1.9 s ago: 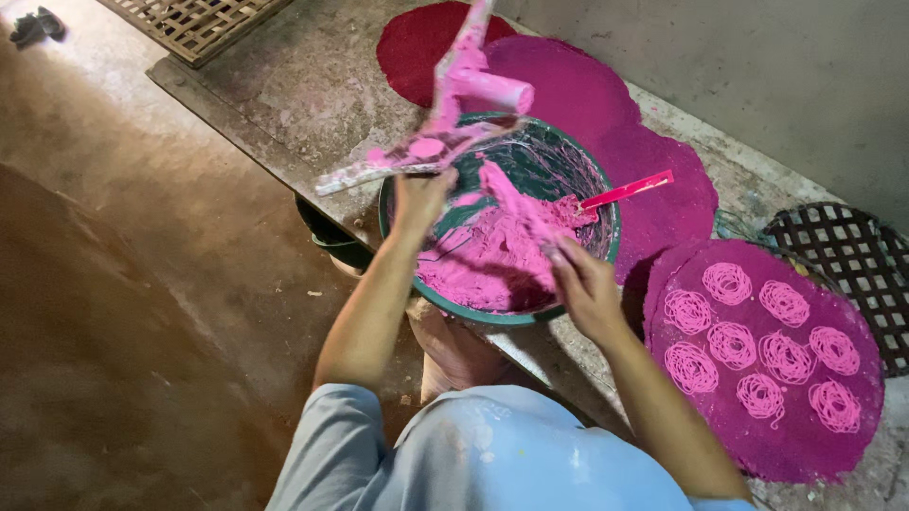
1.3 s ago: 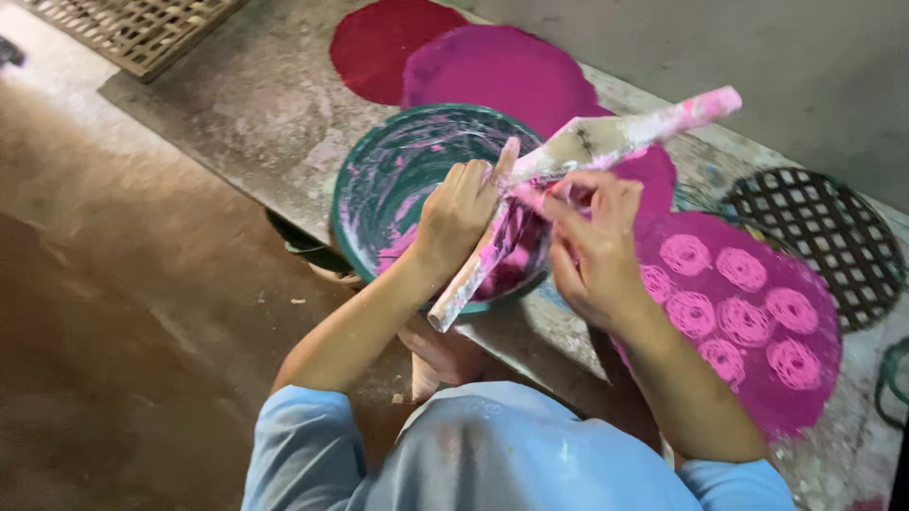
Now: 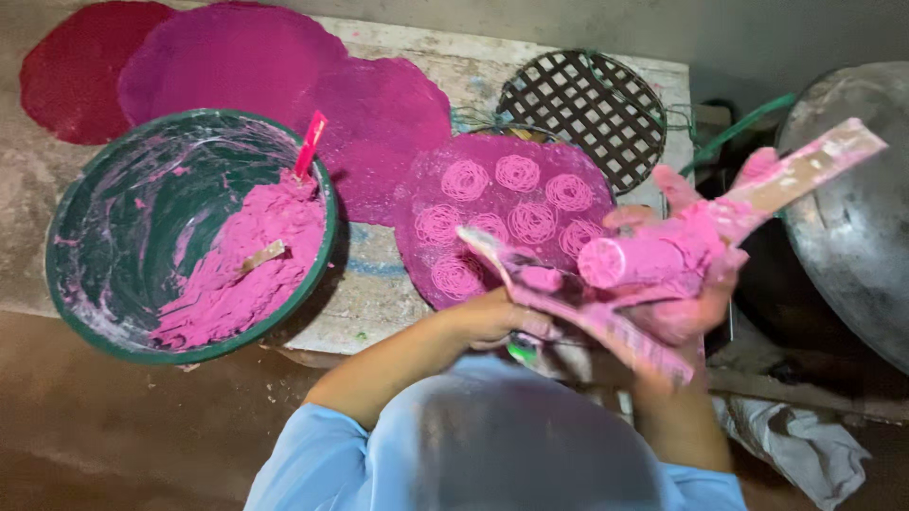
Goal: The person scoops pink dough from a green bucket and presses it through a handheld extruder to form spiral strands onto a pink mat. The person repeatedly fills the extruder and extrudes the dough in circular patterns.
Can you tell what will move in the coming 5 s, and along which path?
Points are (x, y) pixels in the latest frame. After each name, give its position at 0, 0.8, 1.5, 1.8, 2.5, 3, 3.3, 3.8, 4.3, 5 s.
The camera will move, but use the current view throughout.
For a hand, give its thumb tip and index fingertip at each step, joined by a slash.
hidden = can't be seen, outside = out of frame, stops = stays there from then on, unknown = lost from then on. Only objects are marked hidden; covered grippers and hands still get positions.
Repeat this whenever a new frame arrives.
wooden hand-press dough extruder: (646, 270) (549, 281) (664, 238) (590, 256) (555, 267) (545, 265) (557, 259) (557, 253) (511, 259) (448, 230)
left hand: (549, 334)/(575, 304) (537, 305)/(531, 236) (423, 293)/(397, 261) (412, 244)/(391, 202) (453, 200)/(472, 179) (448, 185)/(462, 179) (460, 187)/(473, 179) (472, 240)/(488, 228) (375, 221)/(425, 183) (334, 184)/(355, 183)
right hand: (740, 264)/(720, 180) (631, 373)/(601, 315) (675, 336)/(674, 246) (654, 340)/(604, 300) (641, 298)/(619, 325) (620, 290)/(603, 330) (636, 282)/(629, 325) (632, 273)/(610, 302) (596, 276)/(583, 316) (523, 229)/(543, 262)

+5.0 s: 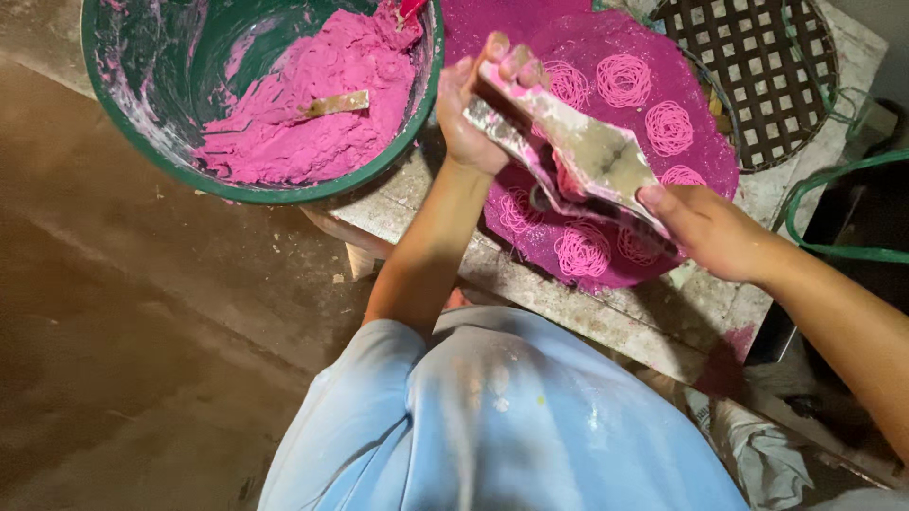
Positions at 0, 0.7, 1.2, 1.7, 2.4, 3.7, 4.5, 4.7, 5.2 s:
wooden hand-press dough extruder: (575, 163) (584, 144) (653, 128) (744, 305) (776, 326) stops
pink mesh mat with dough spirals: (604, 149) (604, 149) (603, 168) (594, 165) (584, 166) outside outside stops
round light woven bamboo tray: hidden hidden hidden hidden (607, 172) outside outside outside (784, 52)
left hand: (463, 55)/(489, 64) (465, 45)/(539, 60) (457, 220)/(462, 171) (440, 165)/(458, 154) (475, 112)/(470, 106) (36, 306)/(51, 277) (74, 224)/(86, 204) (110, 173)/(114, 154) (471, 168)/(491, 151)
right hand: (650, 190)/(644, 232) (654, 173)/(632, 181) (688, 191)/(638, 200) (690, 323)/(744, 346) (653, 274)/(660, 252) outside outside outside (773, 253)/(821, 215)

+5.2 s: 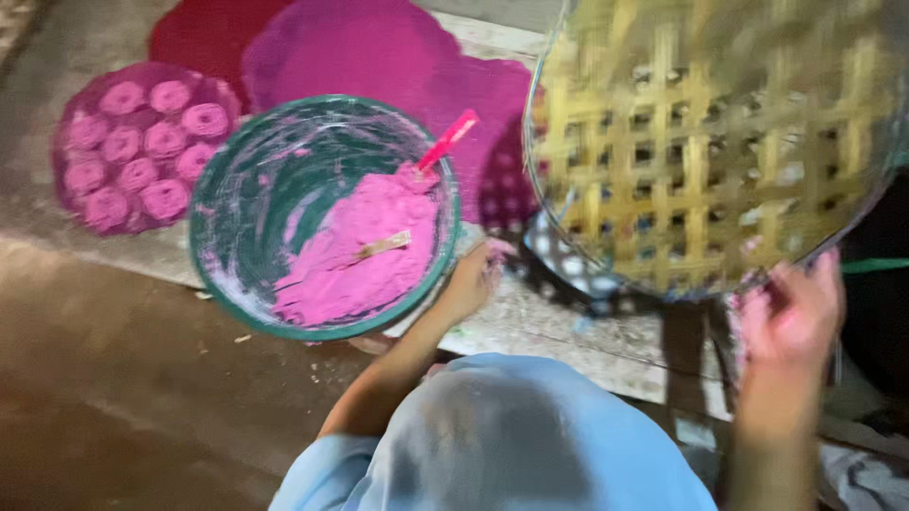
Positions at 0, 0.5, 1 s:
round light woven bamboo tray: (717, 128) (636, 266) (580, 265)
plain pink mesh mat: (483, 135) (492, 116) (579, 208)
left hand: (497, 264)/(510, 247) (501, 156)/(494, 152) (632, 268)/(628, 257)
right hand: (778, 277)/(803, 238) (710, 352)/(721, 317) (654, 337)/(653, 315)

